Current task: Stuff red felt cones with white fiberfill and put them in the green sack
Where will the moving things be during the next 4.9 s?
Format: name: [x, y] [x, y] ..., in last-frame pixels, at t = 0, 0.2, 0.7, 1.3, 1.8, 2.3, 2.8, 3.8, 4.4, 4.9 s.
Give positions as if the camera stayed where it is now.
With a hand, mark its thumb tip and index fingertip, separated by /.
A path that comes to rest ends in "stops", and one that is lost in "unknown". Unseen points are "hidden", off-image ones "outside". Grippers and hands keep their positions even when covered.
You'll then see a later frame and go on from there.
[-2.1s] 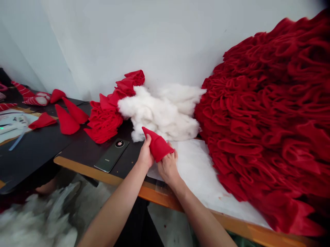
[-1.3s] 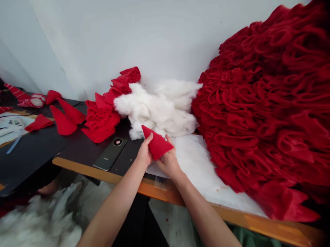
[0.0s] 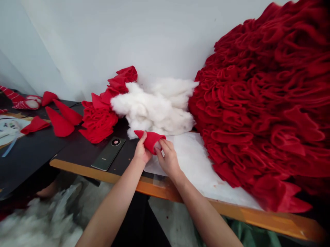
stuffed red felt cone: [152, 141] [151, 141] [152, 141] [154, 140] [152, 139] [154, 138] [163, 142] [161, 142] [160, 145] [160, 145]
small fiberfill tuft: hidden hidden hidden hidden hidden hidden hidden hidden [159, 115] [196, 139]
left hand: [146, 131]/[150, 134] [145, 131]/[150, 133] [145, 131]/[150, 132] [146, 133]/[152, 134] [151, 132]/[148, 130] [161, 139]/[149, 126] [169, 155]/[156, 131] [167, 152]/[155, 131] [157, 117]/[160, 113] [154, 141]/[152, 124]
right hand: [158, 148]/[155, 140] [160, 148]/[153, 143] [162, 148]/[156, 139] [160, 148]/[153, 143] [170, 143]/[166, 140] [165, 141]/[166, 143] [176, 136]/[164, 132] [166, 123]/[161, 116] [162, 117]/[159, 115] [192, 139]/[199, 139]

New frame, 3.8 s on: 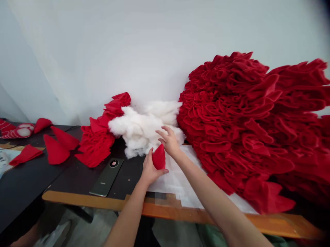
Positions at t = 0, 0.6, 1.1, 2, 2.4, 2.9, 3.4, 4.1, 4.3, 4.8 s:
small fiberfill tuft: hidden [154, 134] [189, 152] [168, 193] [169, 197] [159, 160] [158, 161] [158, 161] [159, 160] [161, 159]
left hand: [165, 168]/[152, 149] [152, 135]/[155, 131] [152, 158]/[148, 142] [152, 149]/[158, 149] [149, 149]/[152, 149] [149, 150]/[154, 151] [149, 150]/[155, 150] [148, 150]/[154, 149] [148, 150]/[153, 149] [148, 150]/[156, 149]
right hand: [161, 140]/[156, 134] [156, 135]/[154, 133] [185, 152]/[191, 152] [176, 158]/[172, 153] [170, 188]/[164, 188] [166, 163]/[161, 159] [164, 159]/[159, 155] [163, 163]/[158, 157] [165, 161]/[161, 155] [159, 161]/[159, 154]

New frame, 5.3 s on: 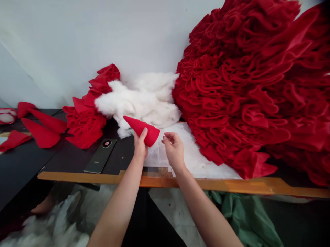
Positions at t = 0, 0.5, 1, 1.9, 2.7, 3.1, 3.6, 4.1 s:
stuffed red felt cone: [144, 131] [156, 141] [157, 141] [159, 139] [158, 137] [158, 142] [161, 140] [157, 138]
left hand: [146, 129]/[143, 124] [161, 156]/[147, 130] [160, 156]/[155, 131] [165, 154]/[159, 131] [156, 153]/[152, 131] [161, 157]/[156, 136] [154, 143]/[151, 135] [150, 139]/[152, 136]
right hand: [164, 138]/[164, 135] [169, 143]/[170, 132] [154, 145]/[154, 133] [157, 147]/[156, 133] [155, 147]/[158, 137] [153, 152]/[154, 140] [155, 146]/[157, 136] [155, 146]/[156, 133]

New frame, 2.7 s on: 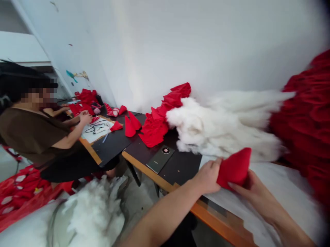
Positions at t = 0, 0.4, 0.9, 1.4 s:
stuffed red felt cone: [235, 169] [233, 174] [239, 174] [233, 169]
left hand: [225, 187]/[224, 157] [236, 196]/[231, 165] [227, 172]/[220, 161] [220, 166]/[223, 162]
right hand: [228, 179]/[233, 167] [224, 183]/[225, 168] [230, 178]/[233, 166] [231, 177]/[233, 162]

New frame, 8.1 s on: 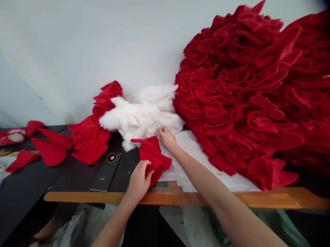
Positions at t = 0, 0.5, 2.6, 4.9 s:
flat red felt cone: [151, 163] [147, 145] [160, 175] [168, 207]
left hand: [151, 170]/[152, 166] [140, 139]/[136, 137] [144, 156]/[147, 155] [159, 174]/[160, 167]
right hand: [163, 135]/[157, 133] [168, 139]/[166, 134] [159, 172]/[154, 163] [162, 216]/[155, 185]

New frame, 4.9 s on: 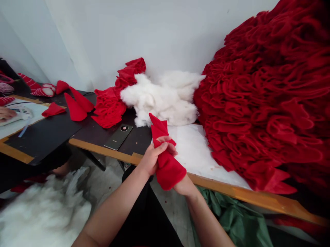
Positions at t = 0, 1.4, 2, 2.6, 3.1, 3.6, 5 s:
flat red felt cone: [168, 168] [158, 143] [158, 143] [158, 143] [158, 143] [158, 143] [158, 153]
large handful of white fiberfill: hidden [175, 106] [177, 109] [190, 116] [184, 131] [187, 133] [179, 156]
left hand: [168, 142]/[169, 140] [156, 104]/[164, 99] [163, 111]/[165, 104] [185, 121]/[179, 107] [181, 136]/[178, 121] [184, 128]/[179, 122] [158, 146]/[161, 143]
right hand: [162, 171]/[160, 152] [171, 108]/[171, 102] [170, 107]/[168, 107] [195, 117]/[191, 112] [185, 134]/[184, 127] unknown

